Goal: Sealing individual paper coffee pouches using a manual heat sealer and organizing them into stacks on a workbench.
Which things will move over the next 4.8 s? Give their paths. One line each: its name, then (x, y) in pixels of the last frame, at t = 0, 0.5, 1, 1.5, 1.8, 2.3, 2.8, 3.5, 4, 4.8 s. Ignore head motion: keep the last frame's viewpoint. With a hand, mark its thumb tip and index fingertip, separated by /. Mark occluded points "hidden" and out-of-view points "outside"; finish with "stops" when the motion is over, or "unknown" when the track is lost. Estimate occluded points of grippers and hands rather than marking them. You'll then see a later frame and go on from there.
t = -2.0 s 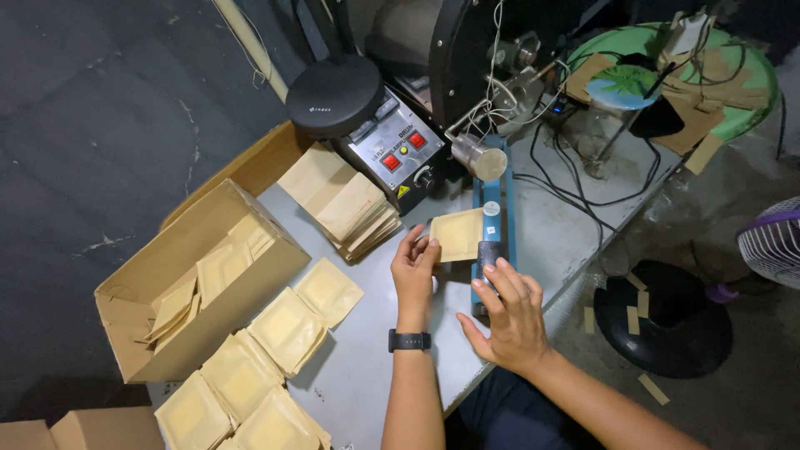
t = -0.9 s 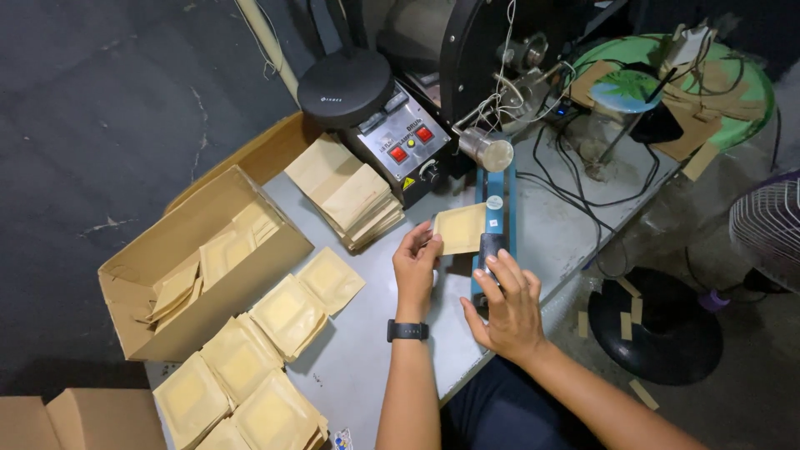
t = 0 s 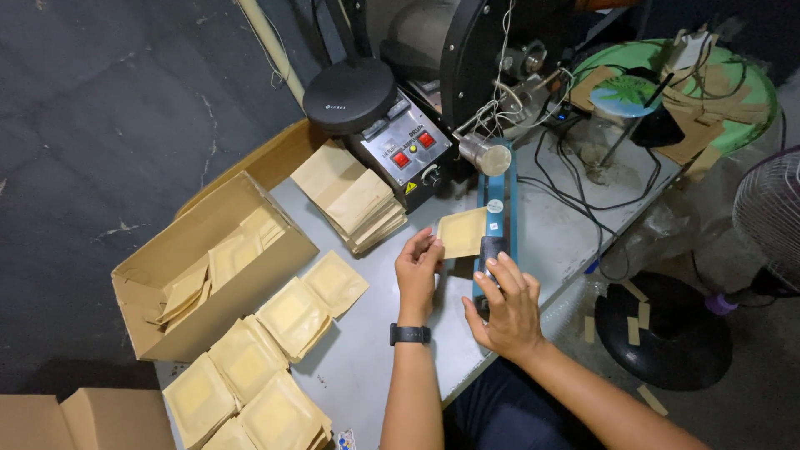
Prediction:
tan paper coffee pouch: (464, 233) (464, 233) (464, 234) (464, 235) (465, 234) (444, 235) (409, 320) (402, 343) (397, 355) (355, 288)
left hand: (440, 241)/(430, 231) (440, 242)/(431, 231) (441, 244)/(430, 233) (443, 246)/(431, 234) (443, 246)/(435, 232) (424, 259)/(409, 242) (398, 350)/(386, 336) (394, 377)/(385, 365) (391, 379)/(382, 359) (381, 370)/(376, 363)
right hand: (465, 298)/(474, 274) (465, 297)/(475, 276) (460, 304)/(473, 278) (461, 307)/(476, 281) (467, 306)/(480, 279) (478, 303)/(486, 264) (433, 321)/(443, 273) (416, 322)/(410, 310) (411, 333)/(408, 334) (378, 297)/(365, 294)

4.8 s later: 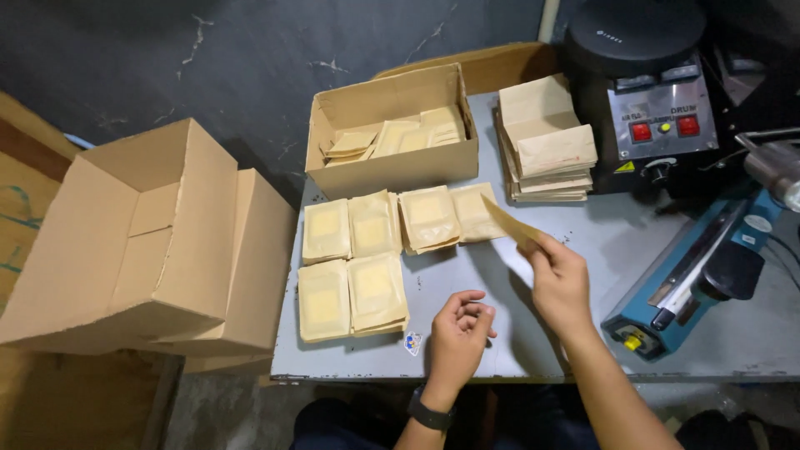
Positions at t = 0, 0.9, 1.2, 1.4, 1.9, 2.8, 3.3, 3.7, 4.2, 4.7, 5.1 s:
tan paper coffee pouch: (512, 225) (475, 207) (476, 208) (476, 208) (477, 209) (476, 208) (485, 212) (486, 210) (486, 210) (473, 218) (473, 218)
tan paper coffee pouch: (400, 139) (400, 139) (400, 139) (400, 139) (400, 139) (400, 139) (400, 139) (400, 139) (400, 139) (401, 130) (402, 123)
left hand: (489, 308)/(485, 299) (496, 313)/(492, 304) (500, 314)/(494, 305) (502, 316)/(496, 306) (506, 318)/(501, 310) (463, 257)/(460, 236) (484, 240)/(493, 180) (486, 238)/(488, 178) (488, 234)/(487, 172) (430, 118)/(419, 108) (430, 141)/(419, 128)
right hand: (530, 247)/(517, 236) (495, 232)/(475, 223) (491, 237)/(476, 227) (478, 234)/(475, 228) (467, 240)/(482, 230) (470, 228)/(485, 219) (497, 223)/(495, 208) (497, 224)/(496, 207) (495, 223)/(498, 210) (479, 212)/(481, 196) (452, 174)/(451, 153)

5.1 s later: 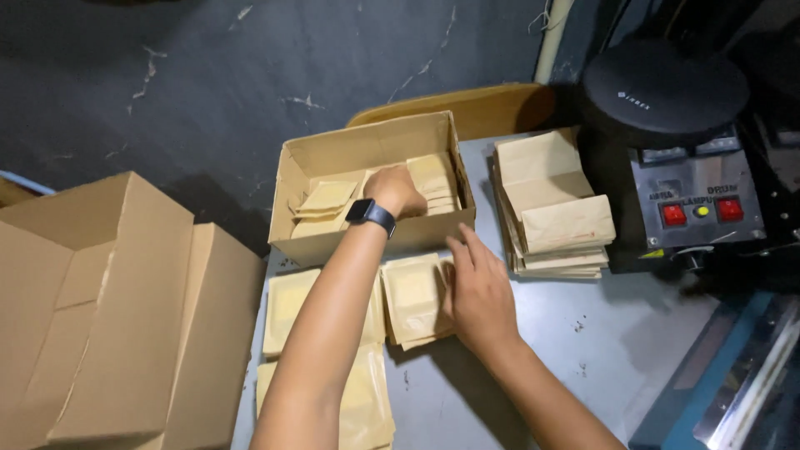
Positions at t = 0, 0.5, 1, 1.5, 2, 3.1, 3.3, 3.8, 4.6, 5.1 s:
tan paper coffee pouch: (388, 181) (399, 165) (463, 254) (520, 367) (662, 393) (701, 385) (701, 384) (694, 383) (698, 386) (701, 390)
blue heat sealer lever with black handle: outside outside outside outside outside (784, 445) (780, 444) (778, 449) (765, 445) outside
left hand: (421, 209)/(407, 191) (401, 156)/(396, 138) (453, 250)/(440, 232) (509, 354)/(504, 330) (651, 370)/(640, 353) (712, 377)/(690, 338) (709, 377)/(688, 338) (701, 375)/(674, 334) (686, 366)/(673, 338) (676, 370)/(665, 343)
right hand: (450, 266)/(448, 241) (447, 250)/(443, 210) (493, 276)/(490, 264) (546, 423)/(571, 382) outside outside outside outside outside outside

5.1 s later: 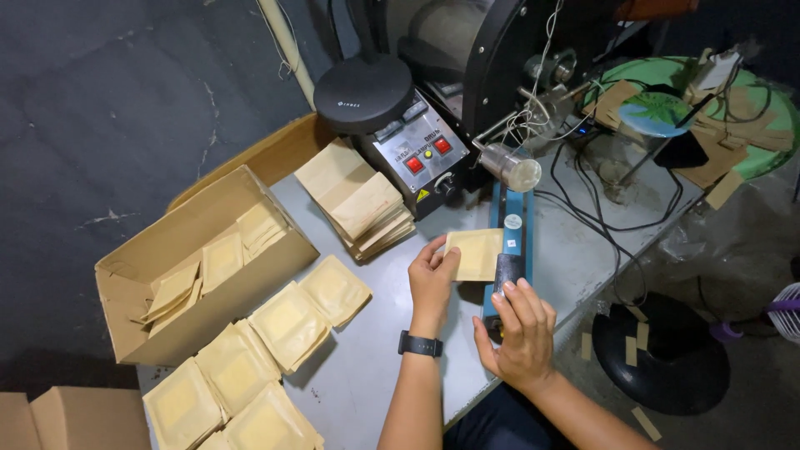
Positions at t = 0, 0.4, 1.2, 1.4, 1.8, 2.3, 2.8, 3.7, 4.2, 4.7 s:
tan paper coffee pouch: (476, 254) (476, 255) (476, 255) (477, 255) (477, 255) (477, 256) (475, 255) (454, 257) (473, 247) (480, 251)
blue heat sealer lever with black handle: (510, 264) (510, 263) (510, 263) (511, 264) (511, 261) (512, 262) (510, 262) (521, 245) stops
left hand: (455, 251)/(449, 238) (454, 252)/(445, 239) (456, 253)/(447, 239) (457, 253)/(448, 239) (456, 252)/(447, 238) (456, 252)/(447, 238) (459, 254)/(445, 236) (435, 253)/(429, 257) (462, 261)/(455, 252) (477, 268)/(475, 258)
right hand: (477, 318)/(496, 297) (478, 318)/(496, 297) (479, 318)/(496, 298) (479, 317)/(497, 298) (480, 318)/(497, 298) (480, 318)/(497, 298) (479, 318)/(496, 298) (558, 390)/(531, 350) unknown

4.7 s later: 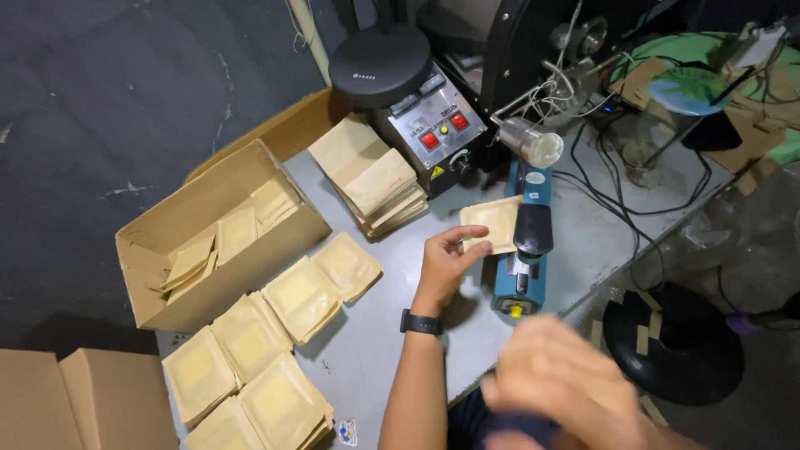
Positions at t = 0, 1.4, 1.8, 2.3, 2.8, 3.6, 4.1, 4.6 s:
blue heat sealer lever with black handle: (534, 224) (524, 239) stops
left hand: (490, 243)/(487, 234) (472, 240)/(471, 214) (470, 241)/(471, 214) (470, 242)/(470, 213) (467, 237)/(461, 213) (472, 239)/(466, 217) stops
right hand: (487, 440)/(487, 391) (481, 314)/(493, 274) (487, 311)/(504, 267) (490, 311)/(504, 268) (477, 303)/(502, 272) (488, 299)/(508, 272) stops

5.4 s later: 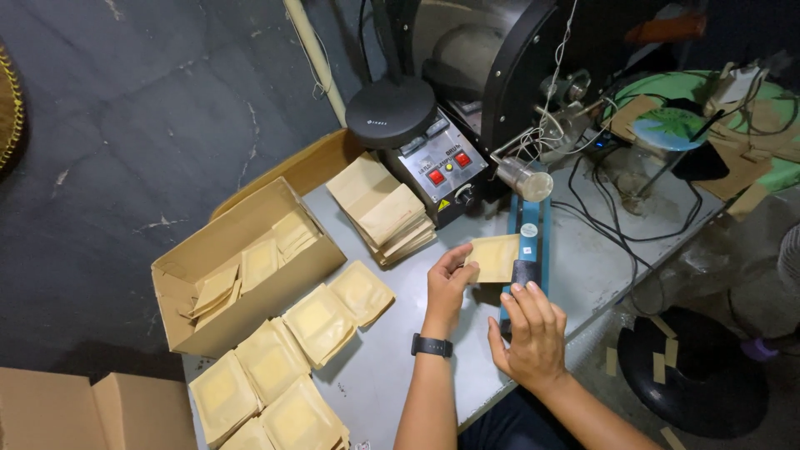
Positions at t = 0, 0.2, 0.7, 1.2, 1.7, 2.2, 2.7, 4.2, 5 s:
tan paper coffee pouch: (494, 259) (493, 259) (493, 259) (492, 259) (493, 257) (492, 257) (495, 257) (389, 378) (352, 292)
blue heat sealer lever with black handle: (525, 269) (525, 269) (526, 271) (526, 270) (527, 269) (528, 268) (526, 267) (535, 253) (535, 253)
left hand: (475, 264)/(473, 247) (474, 264)/(471, 247) (475, 264)/(473, 248) (473, 264)/(472, 247) (470, 263)/(470, 246) (467, 263)/(466, 247) (473, 264)/(468, 248) (348, 371)/(355, 360) (352, 324)/(342, 309)
right hand: (492, 318)/(505, 296) (493, 319)/(505, 296) (495, 320)/(505, 298) (494, 319)/(504, 297) (496, 321)/(506, 296) (497, 319)/(505, 295) (496, 322)/(506, 294) (412, 375)/(408, 377) (380, 298)/(381, 281)

